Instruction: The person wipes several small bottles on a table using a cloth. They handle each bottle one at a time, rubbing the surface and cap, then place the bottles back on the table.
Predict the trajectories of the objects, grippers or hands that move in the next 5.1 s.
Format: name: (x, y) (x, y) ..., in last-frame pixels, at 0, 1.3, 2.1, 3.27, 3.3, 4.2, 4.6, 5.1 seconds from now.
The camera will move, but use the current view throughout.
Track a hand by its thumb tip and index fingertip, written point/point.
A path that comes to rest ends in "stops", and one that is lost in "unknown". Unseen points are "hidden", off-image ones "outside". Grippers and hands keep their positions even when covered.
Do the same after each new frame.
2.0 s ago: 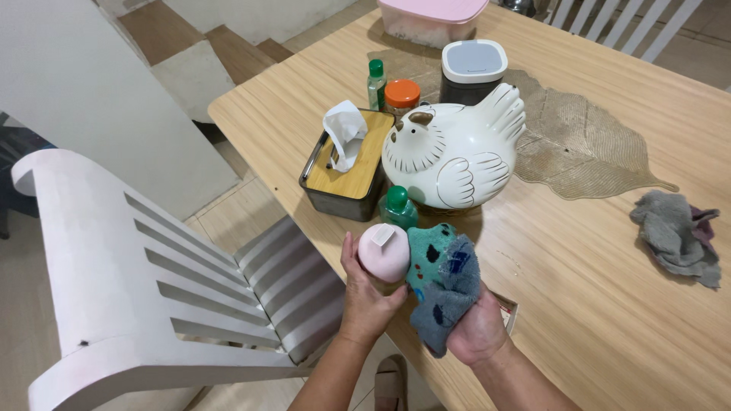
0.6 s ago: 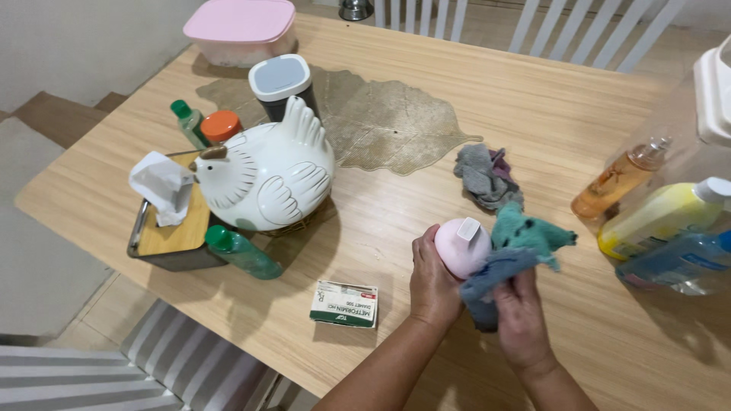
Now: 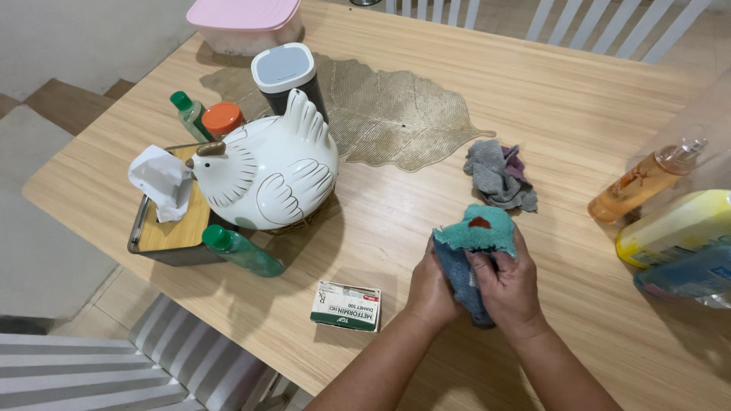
teal and blue patterned cloth: (472, 251) (470, 260) (487, 272) (480, 268) (481, 268) (490, 276) (492, 275) (496, 280)
left hand: (484, 280)/(451, 229) (484, 281)/(461, 243) (486, 281)/(458, 234) (478, 263)/(466, 235) (473, 261)/(462, 238) (480, 270)/(461, 230) (479, 272)/(464, 233) (490, 298)/(464, 231)
right hand: (468, 249)/(479, 220) (479, 236)/(471, 227) (492, 253)/(505, 231) (505, 265)/(499, 232) (503, 279)/(503, 240) (516, 263)/(505, 230) (493, 278)/(509, 243) (521, 242)/(492, 230)

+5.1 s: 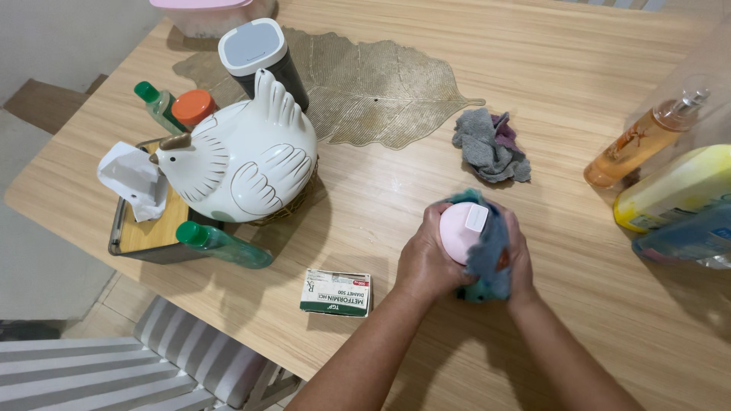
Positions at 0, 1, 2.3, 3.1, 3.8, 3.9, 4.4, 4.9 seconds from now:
left hand: (481, 273)/(450, 206) (457, 279)/(441, 186) (476, 268)/(454, 201) (475, 271)/(454, 204) (468, 279)/(455, 205) (470, 275)/(457, 205) (446, 284)/(432, 202) (462, 274)/(451, 205)
right hand: (512, 213)/(482, 202) (477, 234)/(479, 219) (502, 241)/(488, 222) (479, 203)/(462, 206) (503, 220)/(486, 213) (498, 205)/(478, 206) (499, 217)/(480, 208) (478, 267)/(492, 235)

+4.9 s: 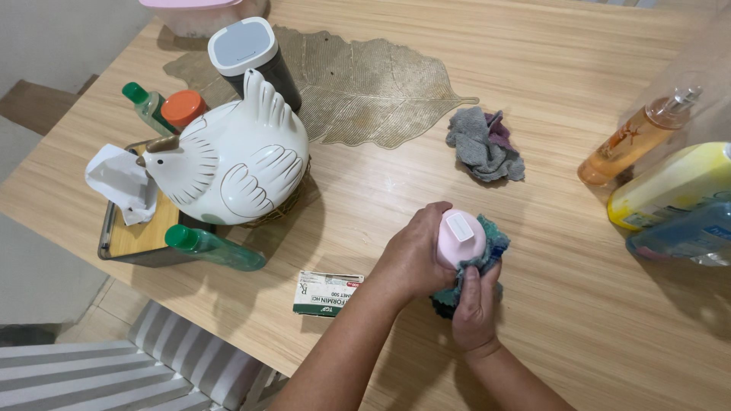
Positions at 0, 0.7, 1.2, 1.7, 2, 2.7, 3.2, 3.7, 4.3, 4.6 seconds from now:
teal and blue patterned cloth: (476, 264) (483, 257) (468, 264) (481, 260) (473, 260) (477, 265) (487, 250) (451, 232) (469, 242) (466, 240)
left hand: (457, 274)/(445, 204) (452, 283)/(447, 220) (448, 283)/(434, 213) (447, 285)/(436, 212) (445, 284)/(443, 213) (426, 283)/(445, 211) (443, 300)/(437, 198) (457, 275)/(441, 206) (462, 277)/(447, 205) (460, 266)/(450, 201)
right hand: (473, 266)/(487, 234) (456, 195)/(440, 189) (490, 231)/(472, 218) (454, 199)/(440, 205) (491, 225)/(469, 215) (459, 201)/(443, 208) (513, 217)/(484, 208) (454, 238)/(465, 191) (484, 217)/(465, 186) (475, 239)/(473, 204)

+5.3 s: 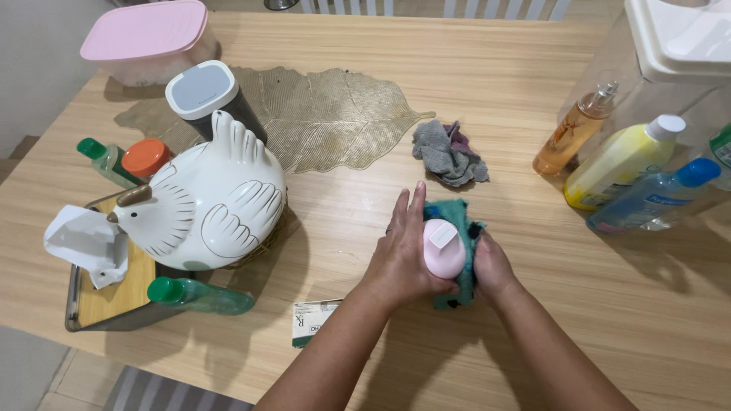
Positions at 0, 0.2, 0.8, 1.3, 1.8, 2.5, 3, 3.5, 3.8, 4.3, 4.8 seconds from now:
teal and blue patterned cloth: (464, 250) (456, 247) (467, 269) (461, 241) (466, 269) (472, 278) (374, 276) (423, 250) (418, 240) (415, 249) (416, 234)
left hand: (455, 296)/(416, 181) (455, 298)/(415, 184) (456, 300)/(415, 185) (458, 303)/(419, 184) (448, 287)/(421, 187) (459, 299)/(420, 181) (377, 214)/(405, 218) (453, 233)/(457, 212) (460, 226)/(456, 212) (460, 251)/(447, 224) (465, 226)/(459, 207)
right hand: (470, 222)/(446, 219) (461, 221)/(448, 214) (471, 260)/(462, 236) (477, 221)/(453, 211) (478, 257)/(457, 242) (497, 260)/(480, 249) (454, 264)/(415, 247) (451, 224)/(445, 196) (450, 227)/(448, 197) stops

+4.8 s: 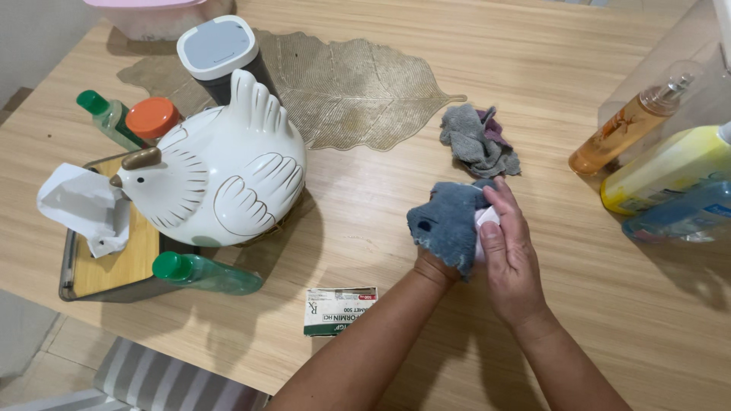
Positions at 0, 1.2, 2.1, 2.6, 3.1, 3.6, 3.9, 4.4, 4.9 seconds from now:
clear bottle with pink dome cap: (484, 234) (485, 245) (482, 226) (471, 241) (461, 243) (479, 225) (467, 241) (459, 242) (536, 226)
teal and blue patterned cloth: (448, 224) (446, 242) (456, 235) (443, 258) (437, 271) (453, 239) (438, 256) (427, 266) (473, 259)
left hand: (505, 219)/(499, 199) (500, 227)/(485, 216) (491, 234)/(476, 205) (499, 255)/(467, 228) (501, 277)/(467, 229) (456, 214)/(471, 203) (489, 250)/(466, 224) (488, 257)/(476, 227) (531, 286)/(512, 230)
right hand: (488, 222)/(486, 189) (476, 229)/(482, 215) (476, 224)/(482, 220) (474, 224)/(476, 222) (470, 225)/(476, 227) (473, 225)/(479, 225) (466, 225)/(479, 224) (443, 254)/(459, 204) (550, 211)/(554, 176)

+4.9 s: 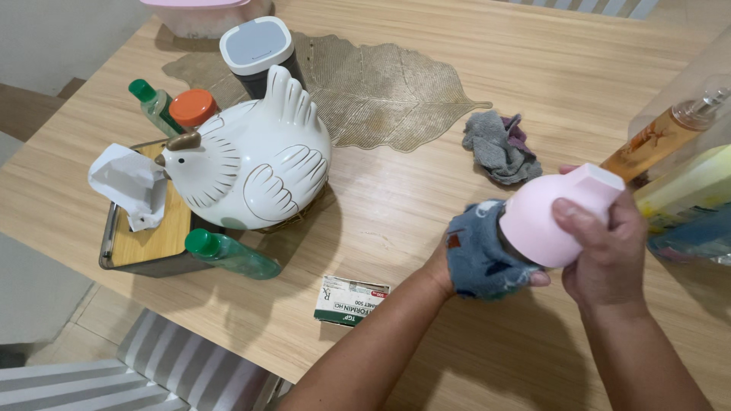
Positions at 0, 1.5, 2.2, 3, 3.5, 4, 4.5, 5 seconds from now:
clear bottle with pink dome cap: (548, 221) (576, 240) (560, 238) (549, 229) (541, 223) (536, 234) stops
teal and blue patterned cloth: (485, 252) (484, 245) (526, 217) (715, 273) (550, 260) (554, 260) (564, 239) (567, 247)
left hand: (541, 281)/(526, 227) (492, 186)/(523, 223) (525, 186)/(548, 195) (698, 234)/(656, 143) (532, 175)/(538, 203) (547, 177)/(540, 210) (550, 180)/(543, 210) (551, 182)/(544, 210)
right hand: (563, 206)/(570, 174) (645, 231)/(606, 190) (547, 236)/(558, 208) (551, 215)/(545, 179) (523, 207)/(524, 188) (505, 223)/(513, 202) (521, 200)/(522, 199) (530, 203)/(516, 191)

